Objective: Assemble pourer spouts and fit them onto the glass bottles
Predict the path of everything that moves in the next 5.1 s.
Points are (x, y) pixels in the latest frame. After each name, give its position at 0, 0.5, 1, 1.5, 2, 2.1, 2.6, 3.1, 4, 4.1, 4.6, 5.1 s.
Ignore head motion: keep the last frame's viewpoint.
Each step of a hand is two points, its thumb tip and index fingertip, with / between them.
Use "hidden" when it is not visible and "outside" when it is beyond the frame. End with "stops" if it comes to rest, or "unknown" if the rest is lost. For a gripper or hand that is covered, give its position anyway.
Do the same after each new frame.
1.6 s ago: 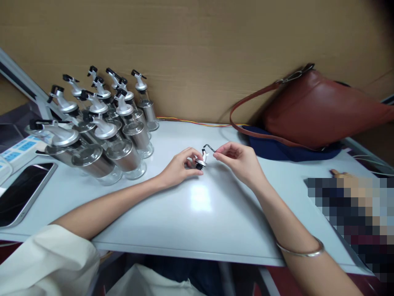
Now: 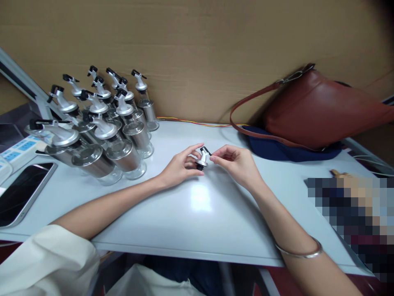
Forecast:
silver and black pourer spout: (203, 159) (201, 156) (201, 157) (202, 157) (203, 159) (204, 161) (202, 158) (204, 160) (203, 164) (203, 164) (206, 155) (212, 150)
left hand: (203, 176)/(206, 146) (203, 172)/(204, 144) (204, 173)/(204, 146) (201, 158)/(202, 152) (203, 166)/(206, 155) (203, 167)/(205, 159) (198, 167)/(196, 157) (201, 165)/(206, 157) (200, 169)/(210, 161) (200, 170)/(209, 160) (202, 171)/(210, 165) (100, 151)/outside
right hand: (209, 158)/(215, 160) (203, 166)/(205, 155) (206, 164)/(210, 164) (208, 159)/(204, 154) (206, 163)/(204, 157) (205, 167)/(206, 161) (205, 169)/(210, 163) (205, 166)/(210, 172) (207, 170)/(208, 170) (207, 169)/(208, 170) (202, 166)/(207, 161) (210, 158)/(206, 151)

